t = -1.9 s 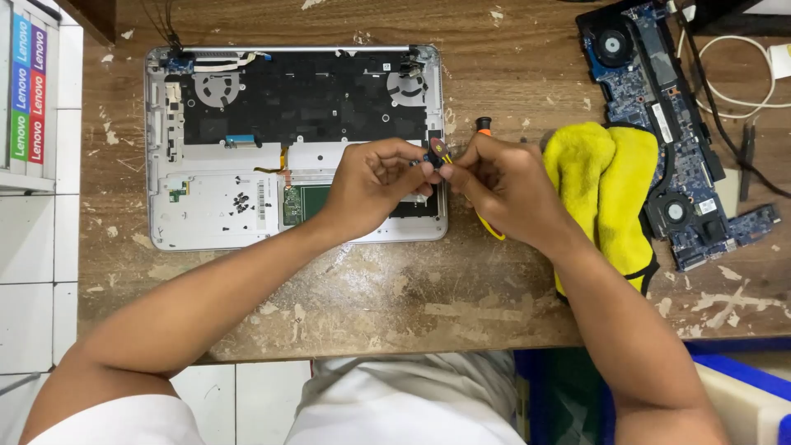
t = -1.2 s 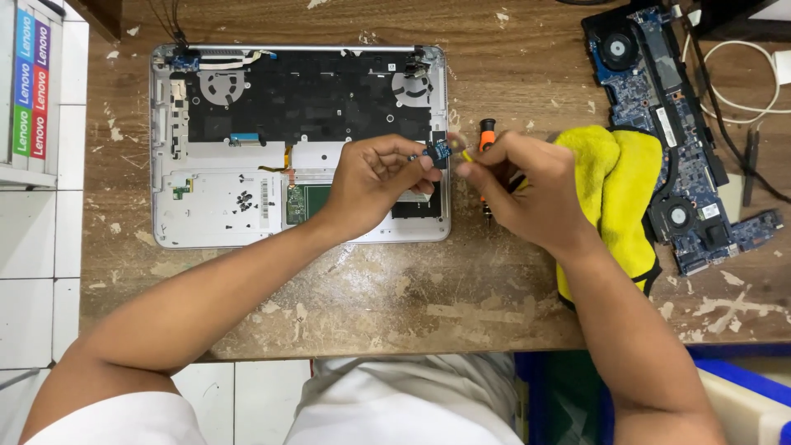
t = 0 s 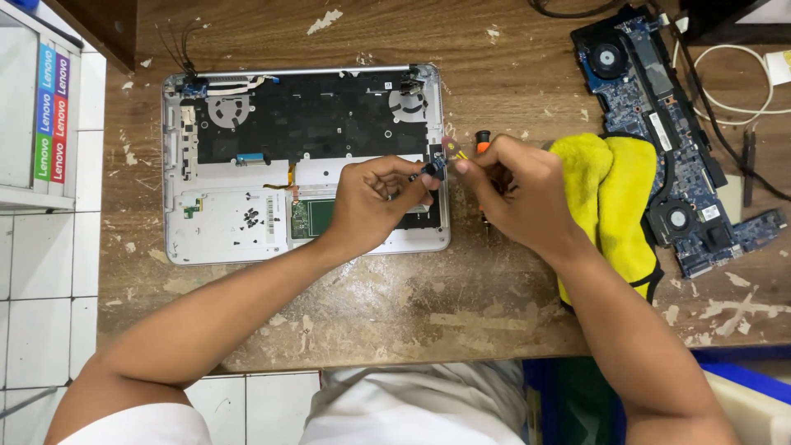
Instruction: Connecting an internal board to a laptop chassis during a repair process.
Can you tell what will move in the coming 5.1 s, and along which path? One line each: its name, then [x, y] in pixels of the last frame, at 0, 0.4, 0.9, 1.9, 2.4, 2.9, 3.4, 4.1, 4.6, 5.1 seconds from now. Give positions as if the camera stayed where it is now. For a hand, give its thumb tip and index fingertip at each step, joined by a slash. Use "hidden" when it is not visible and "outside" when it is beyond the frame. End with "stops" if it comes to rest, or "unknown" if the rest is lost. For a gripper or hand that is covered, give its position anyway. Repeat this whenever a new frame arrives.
yellow and red toothbrush: [487, 182] [486, 185] [481, 186] [485, 179] [479, 200] [471, 200] [484, 191] [478, 183] [492, 173] [472, 191]
right hand: [458, 166]/[471, 176] [455, 166]/[466, 178] [451, 166]/[464, 180] [459, 168]/[466, 174] [460, 168]/[460, 187] [451, 175]/[456, 188] [455, 181]/[471, 181] [449, 174]/[457, 177] [466, 162]/[477, 167] [441, 176]/[453, 180]

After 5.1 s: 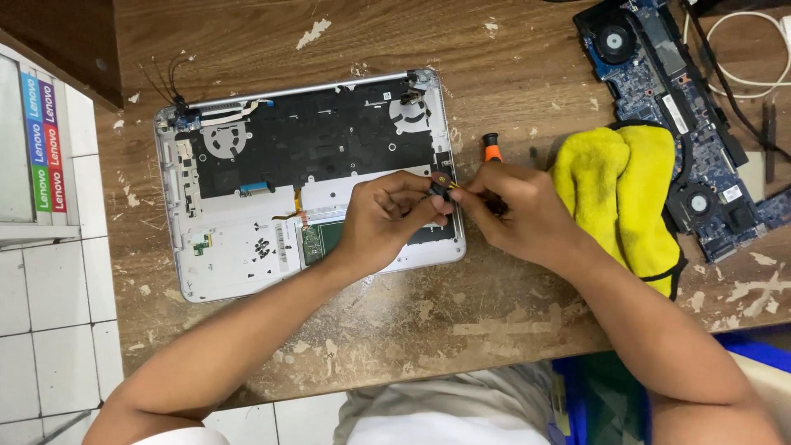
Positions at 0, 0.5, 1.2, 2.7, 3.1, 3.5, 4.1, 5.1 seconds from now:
yellow and red toothbrush: [487, 204] [508, 187] [502, 191] [528, 158] [499, 195] [486, 203] [500, 202] [510, 190]
left hand: [444, 203]/[449, 188] [445, 204]/[450, 186] [439, 203]/[449, 193] [443, 208]/[455, 198] [442, 202]/[451, 190] [442, 199]/[449, 190] [433, 191]/[442, 182] [434, 197]/[442, 184]
right hand: [453, 191]/[465, 194] [475, 176]/[487, 184] [478, 186]/[486, 194] [489, 176]/[495, 181] [471, 190]/[476, 196] [458, 191]/[466, 194] [476, 197]/[483, 197] [480, 178]/[487, 185]

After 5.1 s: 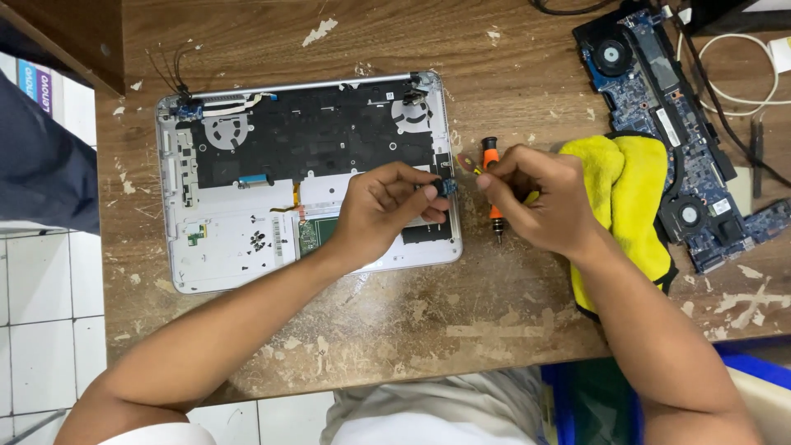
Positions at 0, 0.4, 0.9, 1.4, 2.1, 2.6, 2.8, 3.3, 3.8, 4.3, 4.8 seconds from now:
yellow and red toothbrush: [508, 192] [490, 205] [490, 214] [487, 217] [488, 213] [509, 176] [505, 179] [512, 182] [498, 211] [474, 219] [473, 221]
left hand: [433, 195]/[441, 183] [441, 206]/[444, 196] [440, 205]/[438, 196] [444, 204]/[438, 194] [442, 211]/[440, 200] [437, 202]/[445, 191] [433, 197]/[443, 185] [427, 186]/[433, 176] [426, 185]/[429, 177] [439, 199]/[439, 188] [437, 199]/[436, 188]
right hand: [479, 179]/[486, 186] [469, 187]/[476, 194] [465, 187]/[475, 195] [464, 190]/[472, 199] [464, 187]/[471, 194] [476, 169]/[473, 171] [472, 176]/[471, 179] [480, 168]/[486, 173] [475, 184]/[476, 189] [460, 187]/[461, 199] [456, 191]/[462, 203]

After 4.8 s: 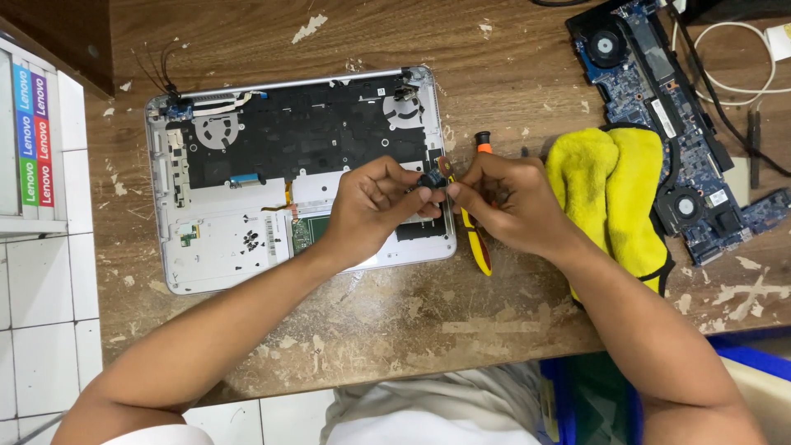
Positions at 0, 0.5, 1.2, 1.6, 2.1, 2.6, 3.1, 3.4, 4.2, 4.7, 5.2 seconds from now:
small blue circuit board: [433, 179] [438, 184] [434, 177] [436, 183] [441, 189] [443, 192] [444, 194] [439, 193] [434, 187] stops
yellow and red toothbrush: [466, 216] [465, 214] [502, 182] [512, 157] [516, 154] [512, 161] [489, 186] [487, 190] [487, 189] [504, 167] [500, 166]
left hand: [430, 195]/[429, 184] [434, 201]/[435, 188] [425, 189]/[436, 166] [429, 194]/[443, 175] [431, 195]/[448, 180] [432, 196]/[442, 179] [438, 202]/[438, 191] [433, 196]/[436, 186] [434, 199]/[432, 175] stops
right hand: [449, 187]/[455, 198] [450, 182]/[456, 194] [467, 173]/[470, 179] [474, 174]/[480, 178] [471, 180]/[486, 186] [479, 176]/[475, 169] [453, 204]/[455, 191] [448, 202]/[452, 194] [442, 200]/[448, 190] [476, 192]/[474, 176] [464, 190]/[474, 191]

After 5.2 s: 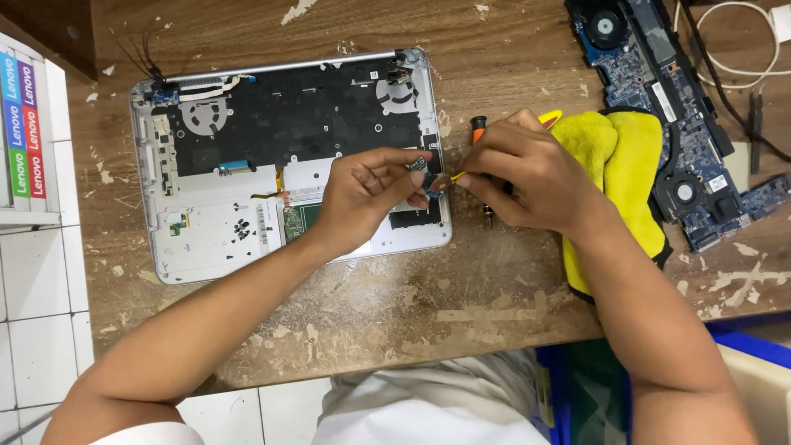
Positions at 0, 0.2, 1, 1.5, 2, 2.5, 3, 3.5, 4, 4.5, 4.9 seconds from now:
yellow and red toothbrush: [496, 151] [494, 155] [493, 159] [488, 160] [487, 164] [500, 164] [494, 164] [487, 171] [489, 167] [496, 159] [487, 165]
left hand: [421, 179]/[429, 157] [422, 184]/[430, 163] [416, 170]/[434, 149] [415, 169]/[428, 142] [435, 205]/[439, 151] [434, 209]/[439, 155] [433, 209]/[440, 155] [435, 211]/[442, 157] [431, 205]/[437, 151] stops
right hand: [459, 176]/[469, 177] [457, 180]/[464, 182] [463, 163]/[466, 169] [459, 156]/[463, 166] [452, 169]/[456, 170] [457, 170]/[465, 176] [459, 170]/[467, 175] [451, 175]/[455, 176] [454, 167]/[457, 174] [453, 165]/[456, 170] [448, 171]/[453, 175]

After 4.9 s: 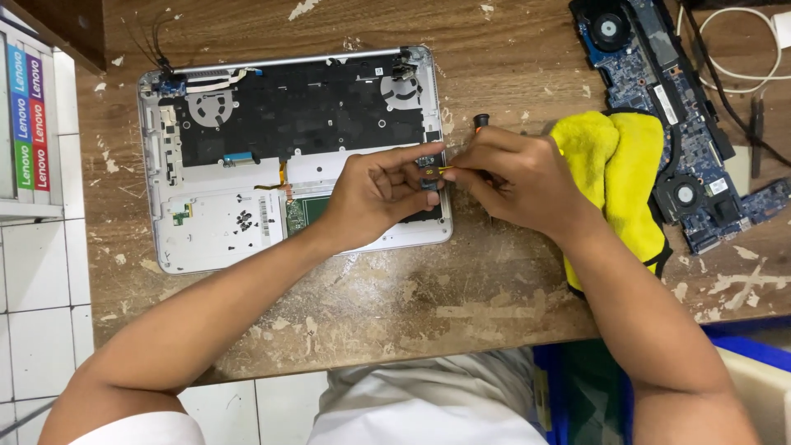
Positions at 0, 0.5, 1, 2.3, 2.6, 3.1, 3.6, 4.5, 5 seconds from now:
yellow and red toothbrush: [488, 162] [487, 168] [489, 161] [494, 160] [497, 158] [488, 177] [487, 179] [481, 177] [485, 169]
left hand: [432, 201]/[438, 148] [438, 203]/[445, 163] [438, 198]/[445, 159] [432, 192]/[439, 142] [433, 192]/[440, 149] [435, 204]/[446, 162] [435, 205]/[447, 158] [433, 206]/[442, 156] [433, 203]/[440, 150]

